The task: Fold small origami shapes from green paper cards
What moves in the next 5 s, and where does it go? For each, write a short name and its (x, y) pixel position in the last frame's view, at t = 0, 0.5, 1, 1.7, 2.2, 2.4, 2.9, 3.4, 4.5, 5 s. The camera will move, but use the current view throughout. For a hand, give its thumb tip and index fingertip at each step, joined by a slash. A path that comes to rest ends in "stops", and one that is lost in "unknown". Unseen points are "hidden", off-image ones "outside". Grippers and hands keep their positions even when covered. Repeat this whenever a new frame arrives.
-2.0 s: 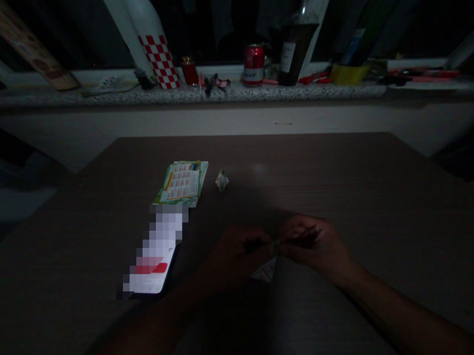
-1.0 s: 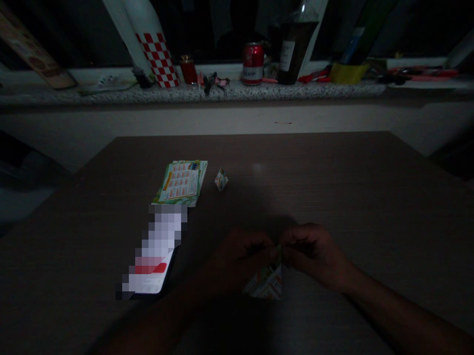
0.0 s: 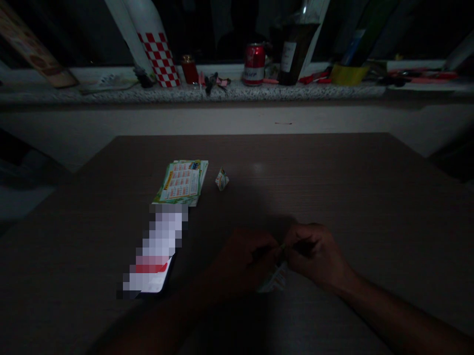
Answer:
folded green and white paper card: (276, 274) (269, 263) (268, 230) (270, 215) (269, 215) (269, 215) (273, 219) (277, 227) (297, 256) (299, 253)
left hand: (280, 252)/(276, 267) (276, 244)/(272, 258) (251, 214)/(253, 215) (251, 218)/(253, 218) (255, 224)/(256, 219) (256, 226)/(256, 220) (260, 232)/(259, 227) (264, 243)/(265, 238) (277, 243)/(279, 243) (278, 243)/(276, 249)
right hand: (285, 254)/(290, 260) (279, 253)/(282, 252) (289, 226)/(292, 233) (290, 222)/(290, 222) (290, 223)/(289, 220) (290, 222)/(289, 221) (284, 229)/(283, 214) (284, 236)/(276, 214) (280, 247)/(283, 239) (281, 244)/(289, 236)

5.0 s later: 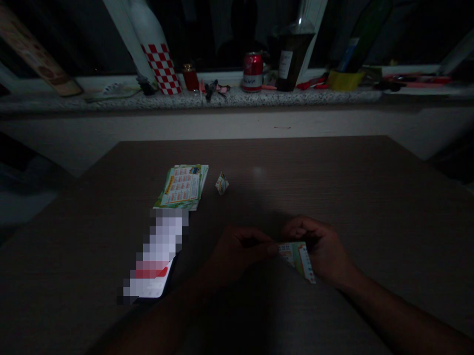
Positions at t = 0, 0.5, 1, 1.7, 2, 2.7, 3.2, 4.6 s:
folded green and white paper card: (298, 257) (278, 223) (276, 238) (273, 228) (272, 228) (273, 243) (275, 247) (276, 240)
left hand: (277, 248)/(274, 254) (261, 225)/(261, 231) (256, 244)/(272, 236) (259, 241)/(262, 240) (259, 236)/(256, 234) (271, 240)/(271, 239) (270, 241)/(269, 242) (276, 261)/(269, 265)
right hand: (280, 248)/(287, 240) (284, 244)/(282, 234) (286, 255)/(279, 250) (286, 242)/(285, 240) (283, 236)/(286, 231) (279, 247)/(275, 235) (279, 245)/(277, 243) (278, 236)/(278, 224)

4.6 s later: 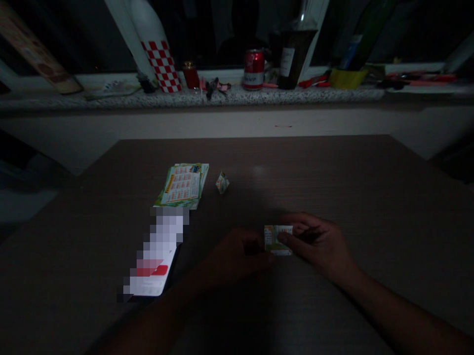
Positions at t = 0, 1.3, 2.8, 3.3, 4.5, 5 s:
folded green and white paper card: (277, 240) (267, 231) (271, 236) (271, 233) (269, 222) (268, 224)
left hand: (277, 261)/(270, 265) (271, 239)/(270, 240) (270, 229)/(271, 233) (270, 232)/(269, 235) (274, 235)/(268, 232) (269, 232)/(268, 232)
right hand: (279, 235)/(279, 224) (273, 235)/(270, 234) (273, 231)/(274, 236) (276, 229)/(278, 234) (272, 235)/(272, 233) (272, 234)/(274, 236)

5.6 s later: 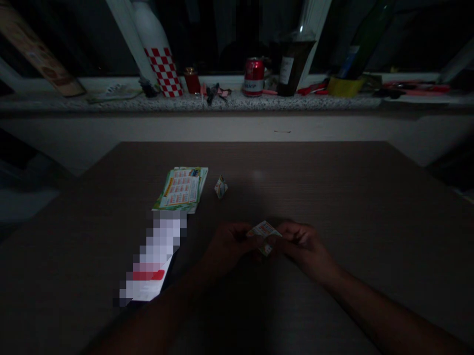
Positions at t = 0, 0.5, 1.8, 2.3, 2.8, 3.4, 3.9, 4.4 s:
folded green and white paper card: (264, 236) (266, 240) (261, 246) (264, 229) (267, 230) (266, 234) (269, 240) (267, 246)
left hand: (266, 238)/(267, 241) (267, 234)/(272, 240) (260, 231)/(263, 234) (256, 227)/(253, 220) (268, 241)/(265, 238) (268, 243)/(266, 241) stops
right hand: (270, 239)/(270, 243) (271, 236)/(270, 243) (269, 237)/(267, 244) (276, 231)/(273, 227) (266, 246)/(268, 245) (267, 248)/(266, 249) (267, 245)/(268, 252) (269, 243)/(267, 250)

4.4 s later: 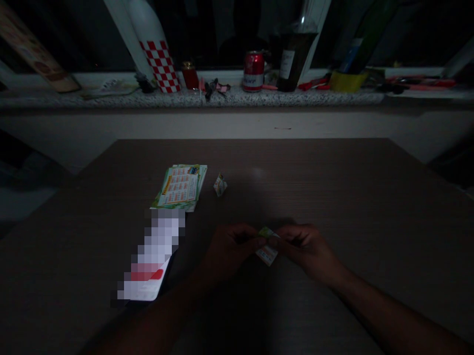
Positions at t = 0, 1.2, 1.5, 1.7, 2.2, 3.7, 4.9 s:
folded green and white paper card: (267, 246) (263, 246) (262, 246) (265, 238) (266, 224) (263, 233) (263, 239)
left hand: (266, 241)/(266, 243) (260, 231)/(261, 235) (260, 230)/(259, 236) (260, 231)/(261, 233) (256, 228)/(253, 222) (264, 238)/(261, 237) (261, 226)/(262, 220)
right hand: (269, 243)/(268, 249) (271, 243)/(269, 248) (269, 241)/(269, 249) (273, 236)/(269, 237) (278, 232)/(276, 223) (274, 234)/(274, 234) (274, 235)/(272, 231)

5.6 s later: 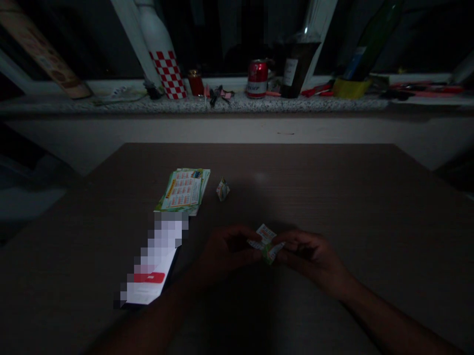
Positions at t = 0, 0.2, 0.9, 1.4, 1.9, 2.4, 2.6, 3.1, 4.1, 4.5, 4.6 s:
folded green and white paper card: (267, 245) (266, 245) (273, 245) (274, 247) (275, 248) (276, 249) (273, 254) (272, 253) (280, 261) (283, 265) (284, 265)
left hand: (263, 257)/(260, 243) (263, 254)/(261, 247) (259, 248)/(261, 245) (263, 245)/(261, 251) (265, 244)/(256, 254) (265, 244)/(255, 248) (270, 245)/(266, 243) (267, 241)/(270, 246) (269, 249)/(266, 258) (270, 254)/(267, 263) (270, 253)/(267, 262)
right hand: (278, 257)/(273, 246) (279, 257)/(274, 247) (283, 250)/(281, 246) (284, 245)/(286, 250) (283, 243)/(293, 255) (283, 241)/(292, 253) (280, 246)/(289, 258) (276, 252)/(280, 247) (282, 247)/(285, 269) (286, 244)/(294, 270) (286, 247)/(292, 270)

